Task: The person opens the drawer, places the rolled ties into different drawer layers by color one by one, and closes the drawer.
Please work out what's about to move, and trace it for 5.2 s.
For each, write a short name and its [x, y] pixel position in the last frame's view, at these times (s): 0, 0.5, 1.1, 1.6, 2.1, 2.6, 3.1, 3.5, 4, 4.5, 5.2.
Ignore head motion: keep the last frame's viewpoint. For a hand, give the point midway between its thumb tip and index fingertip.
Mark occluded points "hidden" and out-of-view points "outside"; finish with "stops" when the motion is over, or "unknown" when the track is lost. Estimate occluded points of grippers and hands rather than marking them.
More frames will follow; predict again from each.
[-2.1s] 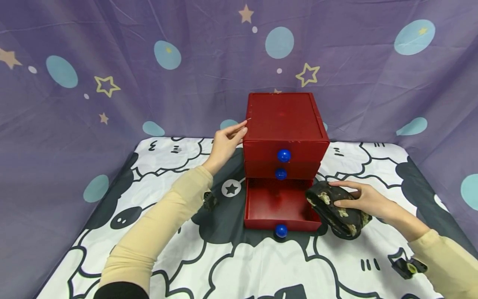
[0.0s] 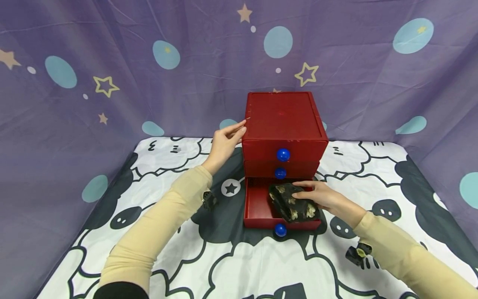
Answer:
dark floral rolled tie: [294, 203] [288, 200] [283, 201] [282, 201] [279, 200] stops
right hand: [287, 189] [284, 187] [281, 190] [280, 191] [282, 194] [285, 195] [287, 197] [286, 202] [285, 211] [282, 222] [278, 232]

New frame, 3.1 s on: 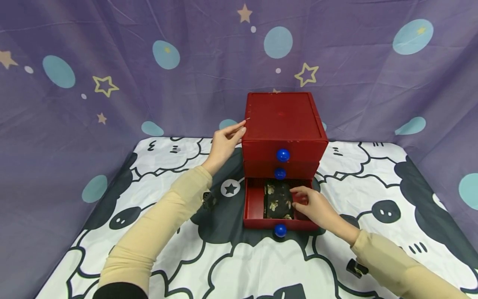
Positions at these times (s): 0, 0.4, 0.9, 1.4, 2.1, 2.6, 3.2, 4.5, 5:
right hand: [287, 197] [286, 203] [284, 211] [281, 222] [278, 233] [276, 234] [275, 234] [274, 226] [272, 223]

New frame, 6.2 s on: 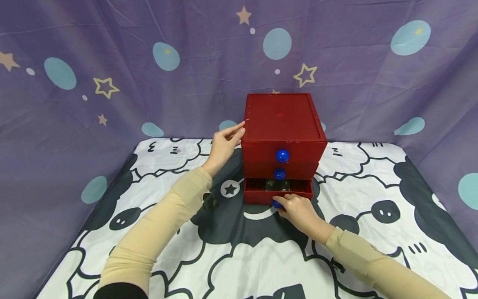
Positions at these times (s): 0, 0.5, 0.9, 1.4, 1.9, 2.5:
right hand: [270, 205] [270, 199] [269, 196] [269, 193] stops

